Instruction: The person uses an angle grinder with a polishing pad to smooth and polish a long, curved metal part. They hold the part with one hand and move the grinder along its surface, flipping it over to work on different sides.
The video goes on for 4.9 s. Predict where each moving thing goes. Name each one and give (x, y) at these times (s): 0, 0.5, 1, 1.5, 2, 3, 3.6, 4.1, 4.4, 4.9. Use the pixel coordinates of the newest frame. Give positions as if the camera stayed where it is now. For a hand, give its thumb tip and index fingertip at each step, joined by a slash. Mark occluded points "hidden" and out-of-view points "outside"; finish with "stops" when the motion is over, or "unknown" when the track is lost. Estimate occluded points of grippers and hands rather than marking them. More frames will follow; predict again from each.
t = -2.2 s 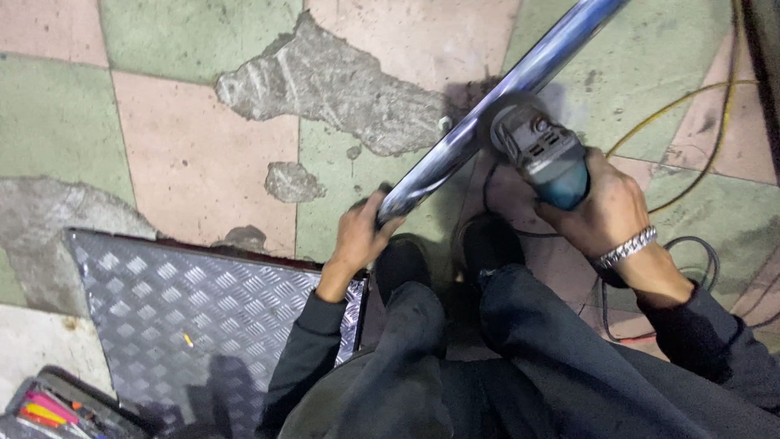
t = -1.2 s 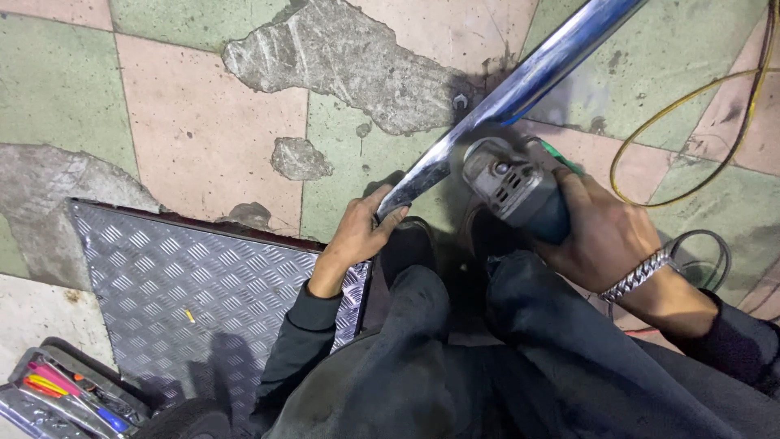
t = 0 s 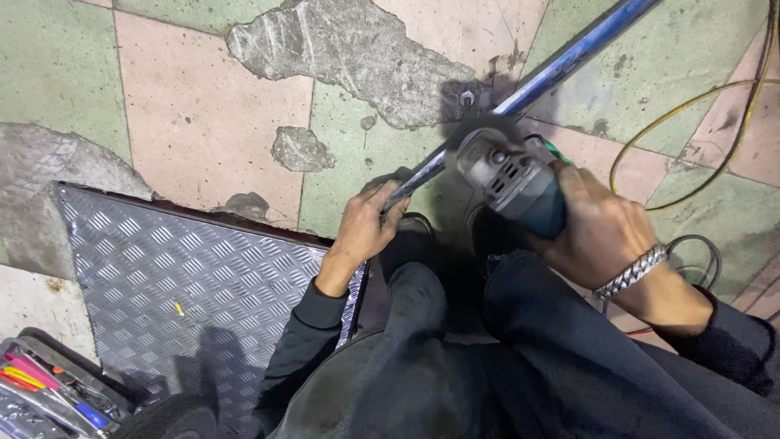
long chrome exhaust heat shield: (536, 85) (517, 61) (293, 37) (280, 81) (408, 133) (426, 165) (427, 163) (424, 163) (430, 167) (432, 172)
teal and grey corded angle grinder: (528, 195) (556, 178) (586, 178) (601, 174) (584, 168) (539, 163) (542, 164) (529, 171) (540, 169) (553, 165)
left hand: (408, 204)/(403, 183) (406, 205)/(405, 194) (433, 188)/(438, 178) (335, 116)/(359, 70) (427, 161)/(421, 111) (427, 191)/(411, 167) (429, 192)/(413, 165) (426, 191)/(412, 168) (433, 191)/(414, 169) (429, 194)/(414, 177)
right hand: (526, 234)/(559, 171) (542, 218)/(581, 157) (565, 221)/(610, 180) (576, 213)/(624, 179) (565, 210)/(611, 160) (517, 190)/(565, 159) (533, 199)/(571, 160) (518, 216)/(558, 158) (532, 210)/(567, 168) (544, 209)/(582, 158)

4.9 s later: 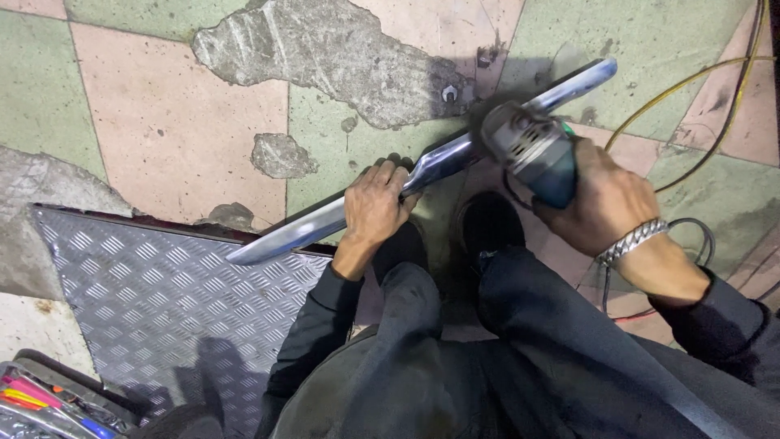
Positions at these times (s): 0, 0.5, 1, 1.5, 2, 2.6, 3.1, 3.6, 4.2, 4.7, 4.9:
long chrome exhaust heat shield: (420, 172) (420, 172) (414, 166) (416, 158) (418, 150) (417, 149) stops
teal and grey corded angle grinder: (544, 161) (550, 153) (586, 130) (565, 162) (556, 183) (554, 184) (571, 163) (562, 165) (589, 137) (593, 125) (602, 100)
left hand: (419, 195)/(402, 179) (417, 193)/(404, 177) (426, 190)/(403, 171) (428, 175)/(402, 158) (430, 170)/(399, 165) (428, 171)/(397, 162) (428, 174)/(397, 165) (427, 174)/(397, 163) (432, 171)/(398, 166) (427, 168)/(392, 166) (426, 166)/(392, 166)
right hand: (536, 207)/(574, 152) (544, 201)/(583, 139) (563, 165)/(621, 123) (547, 201)/(589, 153) (530, 223)/(565, 188) (533, 220)/(570, 190) (541, 198)/(580, 166) (534, 201)/(574, 162) (572, 176)/(620, 124) (570, 166)/(625, 117) (578, 142)/(638, 107)

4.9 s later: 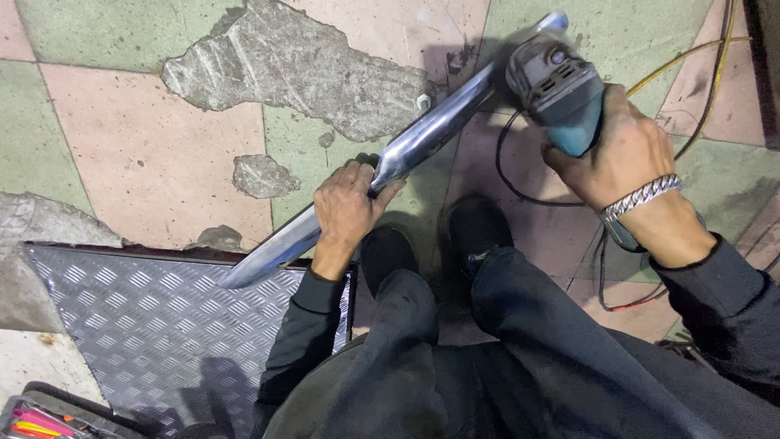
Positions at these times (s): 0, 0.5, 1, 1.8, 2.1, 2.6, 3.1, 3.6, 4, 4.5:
long chrome exhaust heat shield: (395, 160) (395, 163) (394, 163) (393, 161) (398, 164) (402, 163) (404, 161) (405, 160) (406, 159) (412, 164)
teal and grey corded angle grinder: (568, 107) (559, 107) (546, 122) (522, 150) (523, 148) (644, 84) (659, 77) (638, 103) (646, 95) (607, 132)
left hand: (402, 181)/(368, 183) (404, 184)/(371, 183) (405, 185)/(372, 181) (405, 186)/(377, 178) (412, 187)/(382, 178) (413, 186)/(381, 175) (413, 183)/(380, 175) (414, 183)/(384, 173) (415, 181)/(383, 175) (410, 168)/(385, 193)
right hand: (547, 150)/(604, 111) (548, 157)/(593, 107) (533, 167)/(579, 121) (505, 199)/(545, 135) (502, 199)/(539, 140) (610, 125)/(674, 75) (626, 118)/(688, 76) (610, 145)/(665, 107) (606, 128)/(667, 92) (585, 173)/(636, 135)

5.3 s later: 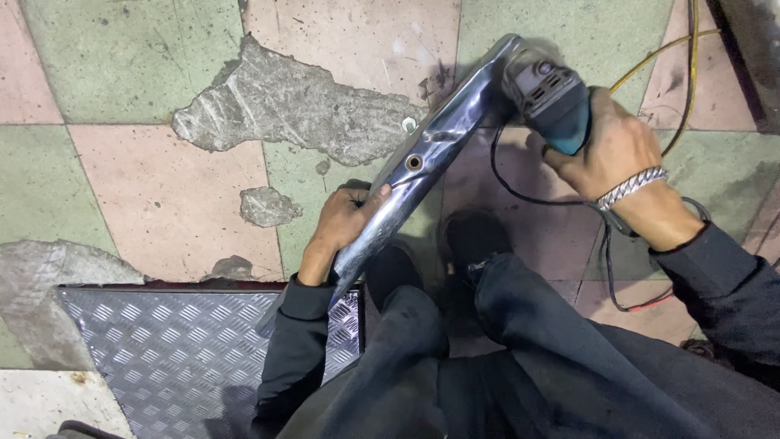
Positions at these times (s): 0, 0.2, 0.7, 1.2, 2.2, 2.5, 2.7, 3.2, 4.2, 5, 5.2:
teal and grey corded angle grinder: (561, 112) (538, 137) (523, 162) (500, 169) (499, 137) (494, 137) (487, 152) (513, 129) (510, 168) (545, 109) (531, 123)
left hand: (389, 188)/(381, 219) (389, 189)/(369, 222) (371, 182)/(368, 214) (378, 182)/(365, 217) (393, 196)/(372, 224) stops
right hand: (540, 146)/(588, 105) (539, 178)/(564, 117) (517, 205)/(545, 135) (491, 212)/(518, 150) (504, 177)/(524, 122) (498, 187)/(520, 114) (497, 199)/(512, 134) (515, 172)/(537, 120) (499, 213)/(523, 160) (529, 154)/(567, 110) (512, 164)/(548, 122)

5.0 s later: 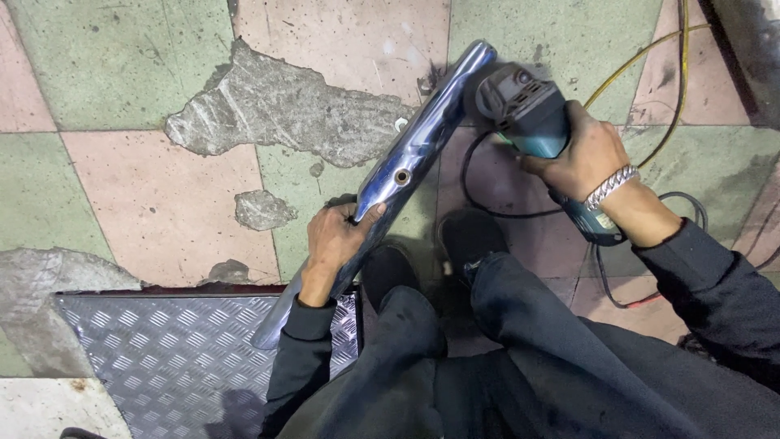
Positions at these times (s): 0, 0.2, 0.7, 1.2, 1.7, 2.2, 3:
long chrome exhaust heat shield: (378, 199) (379, 198) (383, 200) (371, 164) (376, 153) (370, 150) (367, 130)
teal and grey corded angle grinder: (536, 119) (523, 133) (526, 114) (461, 190) (439, 218) (446, 201) (421, 236)
left hand: (386, 208)/(361, 237) (387, 208)/(362, 234) (383, 203)/(353, 230) (350, 170)/(365, 174) (349, 157)/(368, 177) (349, 158)/(362, 156) (349, 127)/(343, 161)
right hand: (522, 164)/(558, 120) (505, 174)/(540, 132) (511, 155)/(549, 108) (461, 222)/(481, 166) (444, 255)/(451, 187) (446, 234)/(457, 172) (438, 270)/(427, 204)

